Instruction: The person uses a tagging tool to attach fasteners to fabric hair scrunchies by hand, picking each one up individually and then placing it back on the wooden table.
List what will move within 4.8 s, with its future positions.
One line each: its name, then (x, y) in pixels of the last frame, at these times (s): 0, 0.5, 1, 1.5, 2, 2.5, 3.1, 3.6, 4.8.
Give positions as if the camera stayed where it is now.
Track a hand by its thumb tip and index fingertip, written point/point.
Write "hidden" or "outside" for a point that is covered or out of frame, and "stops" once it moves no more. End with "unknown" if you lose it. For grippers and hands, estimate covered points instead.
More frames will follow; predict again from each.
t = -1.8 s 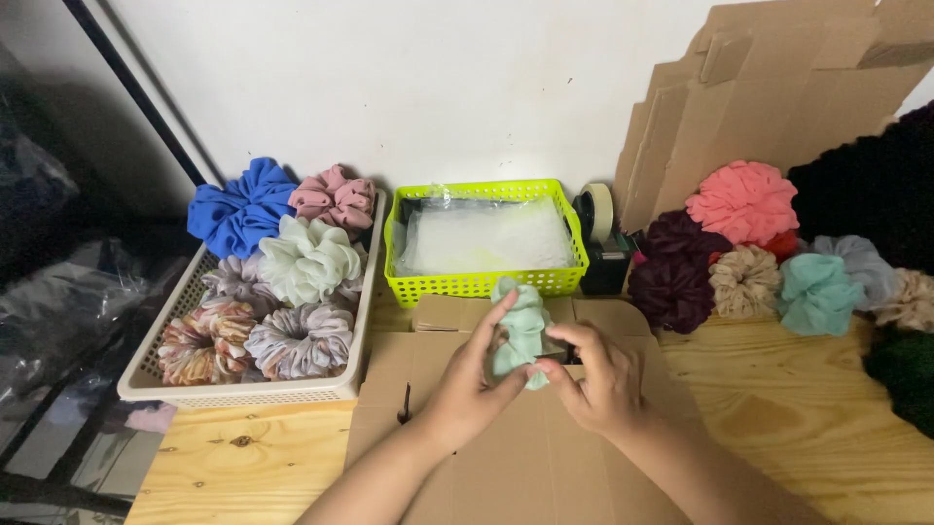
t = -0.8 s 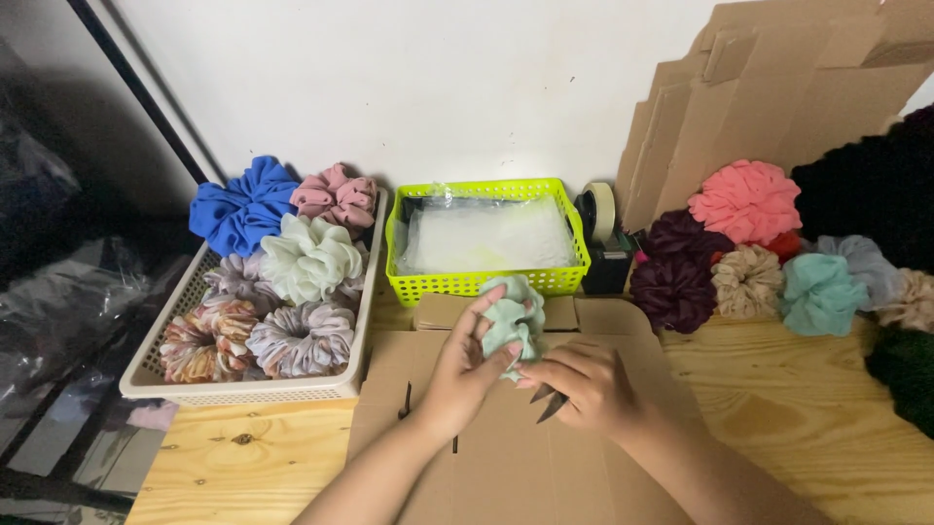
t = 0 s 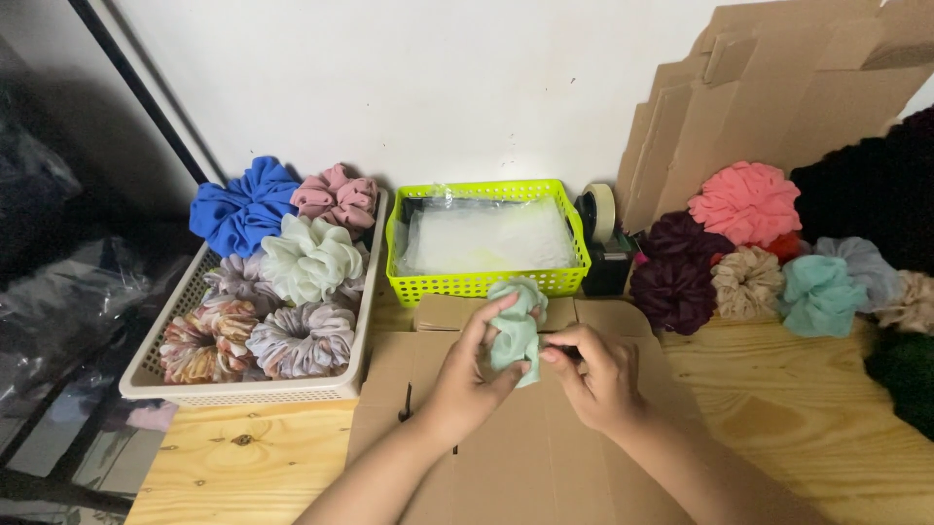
pale sage green scrunchie: (514, 331) (523, 342) (524, 376) (526, 383) (528, 375) (529, 369) (531, 378) (527, 399) (527, 335)
small black thread snips: (569, 351) (613, 384) (594, 334) (571, 348) (577, 339) (586, 335) (601, 347) (560, 366) (603, 339)
left hand: (529, 367)/(519, 297) (514, 389)/(536, 321) (539, 370)/(529, 330) (527, 357)/(494, 362) (519, 363)/(512, 311) (503, 364)/(515, 323) (521, 376)/(513, 330) (515, 381)/(521, 337) (520, 364)/(493, 329)
right hand: (547, 350)/(550, 344) (595, 363)/(587, 355) (562, 331)/(555, 313) (525, 369)/(544, 350) (527, 357)/(545, 344) (543, 338)/(553, 335) (566, 335)/(565, 326) (518, 378)/(524, 368) (576, 311)/(587, 352)

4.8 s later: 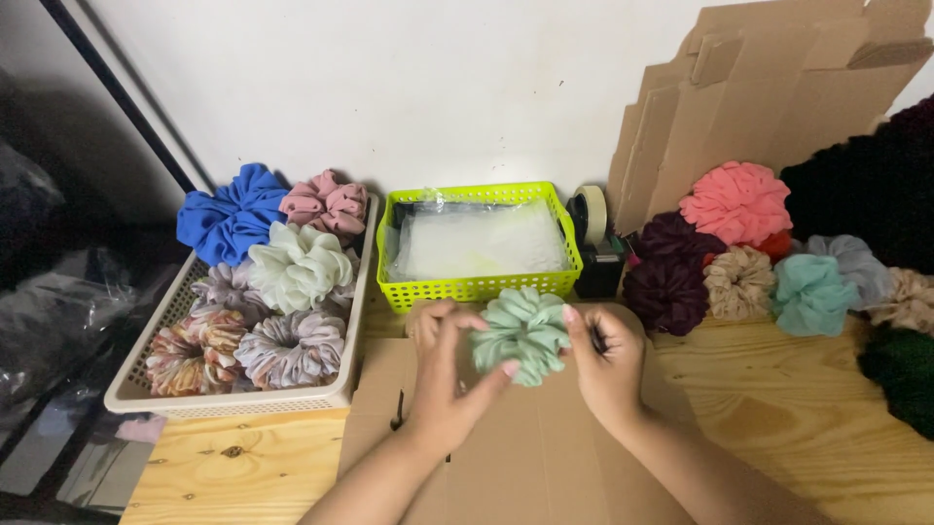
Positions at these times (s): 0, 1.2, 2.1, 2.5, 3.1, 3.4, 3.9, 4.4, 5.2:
pale sage green scrunchie: (521, 335) (520, 346) (531, 368) (523, 334) (519, 364) (518, 346) (513, 372) (510, 379) (517, 359)
small black thread snips: (597, 338) hidden (571, 334) (618, 287) (582, 307) (580, 321) (615, 314) (573, 358) (578, 349)
left hand: (514, 365)/(487, 331) (478, 320)/(484, 311) (531, 375)/(512, 324) (455, 338)/(461, 305) (486, 348)/(485, 311) (493, 331)/(471, 301) (498, 363)/(492, 329) (499, 368)/(495, 328) (521, 378)/(483, 313)
right hand: (570, 311)/(582, 351) (551, 334)/(558, 315) (531, 357)/(544, 350) (579, 294)/(575, 291) (575, 317)/(544, 289) (528, 335)/(534, 303) (580, 306)/(581, 312) (525, 365)/(526, 356) (540, 341)/(546, 349)

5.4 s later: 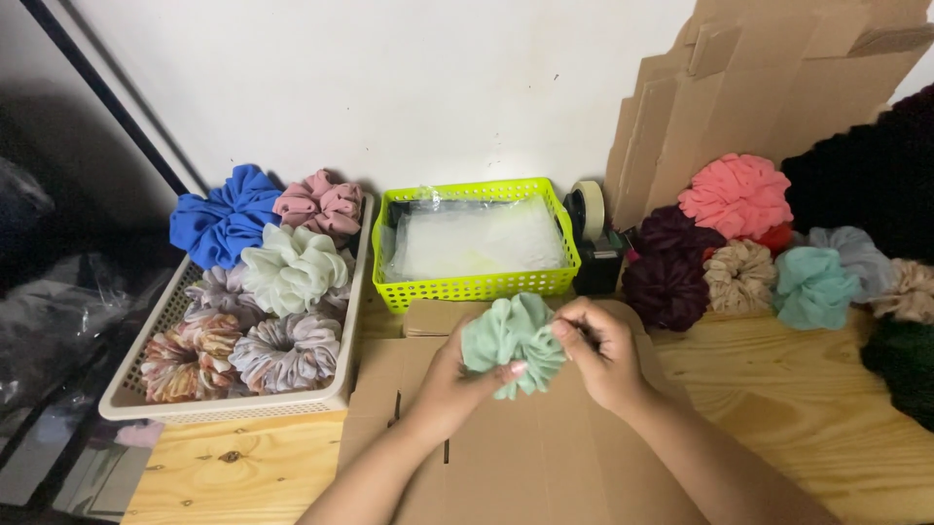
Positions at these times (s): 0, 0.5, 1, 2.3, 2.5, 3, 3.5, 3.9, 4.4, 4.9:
pale sage green scrunchie: (514, 344) (517, 370) (514, 367) (505, 392) (505, 394) (505, 395) (507, 395) (506, 385) (505, 383) (504, 378)
small black thread snips: (588, 337) (593, 334) (599, 330) (561, 367) (561, 368) (562, 368) (567, 364) (586, 358) (578, 363) (577, 352)
left hand: (522, 366)/(508, 319) (500, 359)/(501, 350) (491, 359)/(497, 340) (499, 375)/(501, 334) (501, 373)/(502, 340) (505, 374)/(506, 348) (500, 378)/(503, 335) (497, 370)/(498, 334) (499, 365)/(498, 339) (495, 360)/(496, 329)
right hand: (559, 326)/(564, 342) (594, 304)/(585, 314) (566, 320)/(561, 310) (561, 377)/(545, 364) (557, 381)/(543, 369) (552, 378)/(545, 374) (572, 379)/(550, 366) (548, 354)/(556, 369) (545, 352)/(557, 371) (547, 352)/(540, 351)

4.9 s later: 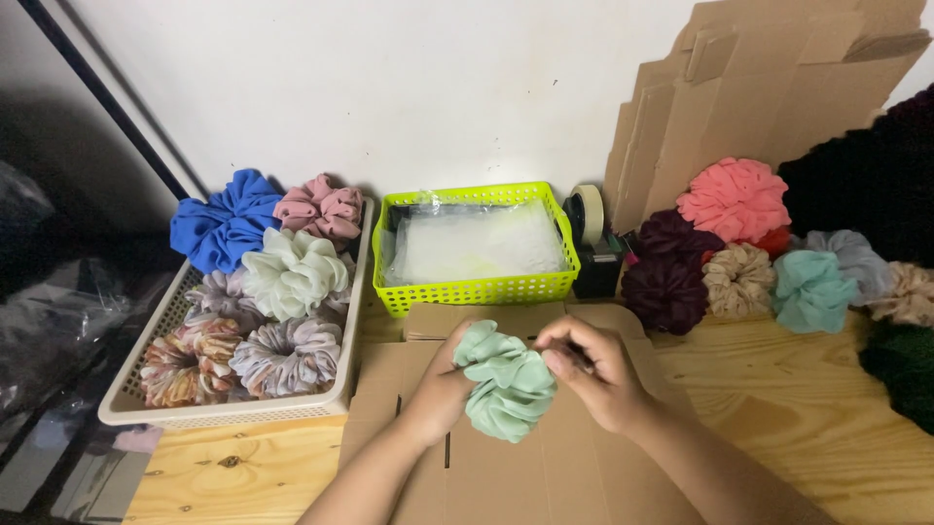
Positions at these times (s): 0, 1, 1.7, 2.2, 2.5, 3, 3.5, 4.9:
pale sage green scrunchie: (505, 381) (506, 378) (505, 378) (506, 379) (506, 380) (506, 379) (507, 378) (485, 372)
small black thread snips: (578, 354) (593, 346) (587, 361) (594, 358) (595, 354) (589, 362) (587, 364) (578, 333)
left hand: (496, 362)/(497, 331) (496, 361)/(496, 330) (497, 362)/(496, 331) (498, 361)/(498, 334) (496, 361)/(497, 334) (497, 361)/(497, 331) (500, 361)/(497, 336) (467, 357)/(462, 346)
right hand: (548, 355)/(541, 353) (559, 339)/(559, 343) (551, 354)/(551, 365) (560, 349)/(558, 359) (574, 349)/(559, 352) (553, 354)/(554, 367) (552, 352)/(554, 365) (578, 340)/(563, 325)

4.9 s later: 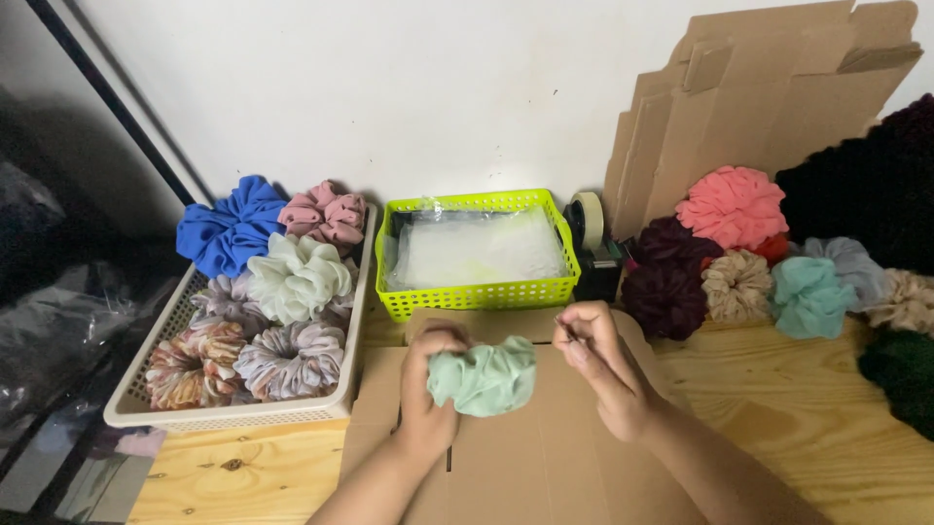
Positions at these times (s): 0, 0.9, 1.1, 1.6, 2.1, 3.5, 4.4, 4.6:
pale sage green scrunchie: (485, 378) (489, 386) (489, 386) (490, 389) (489, 388) (497, 383) (511, 355) (505, 356)
small black thread snips: (576, 340) (561, 385) (563, 384) (563, 386) (561, 387) (595, 361) (568, 350) (556, 354)
left hand: (467, 363)/(462, 352) (469, 392)/(463, 386) (469, 392)/(464, 388) (472, 391)/(465, 389) (469, 395)/(464, 389) (486, 376)/(475, 370) (515, 364)/(486, 355) (517, 365)/(485, 357)
right hand: (577, 346)/(561, 331) (563, 396)/(550, 370) (566, 395)/(552, 370) (568, 395)/(553, 372) (565, 397)/(552, 373) (565, 394)/(567, 326) (556, 361)/(552, 327) (552, 353)/(545, 338)

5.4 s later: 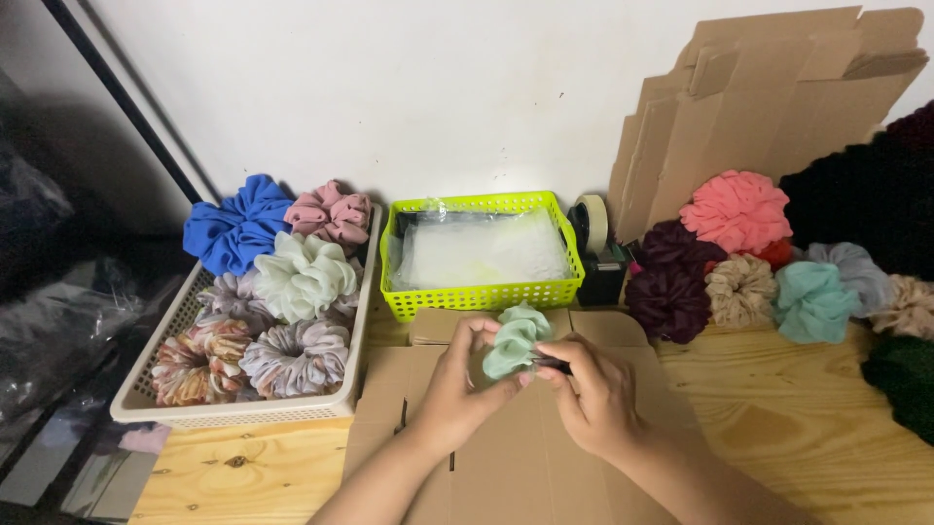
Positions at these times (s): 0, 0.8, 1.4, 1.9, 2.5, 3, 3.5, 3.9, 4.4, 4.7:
pale sage green scrunchie: (515, 343) (522, 370) (530, 377) (528, 379) (518, 378) (525, 372) (521, 368) (248, 273) (213, 295) (234, 295)
small black thread snips: (550, 362) (599, 347) (559, 400) (572, 383) (583, 357) (597, 337) (610, 330) (580, 331) (566, 324) (579, 331)
left hand: (527, 377)/(501, 335) (527, 392)/(512, 351) (512, 398)/(527, 361) (516, 392)/(513, 340) (519, 393)/(510, 347) (512, 391)/(509, 340) (502, 387)/(505, 345) (212, 294)/(182, 292) (216, 293)/(172, 300) (219, 292)/(201, 288)
right hand: (549, 362)/(542, 348) (571, 337)/(571, 324) (518, 405)/(526, 355) (534, 389)/(542, 346) (551, 345)/(553, 338) (572, 316)/(566, 335) (587, 309)/(586, 327) (555, 318)/(570, 344) (541, 315)/(555, 338) (553, 318)/(569, 342)

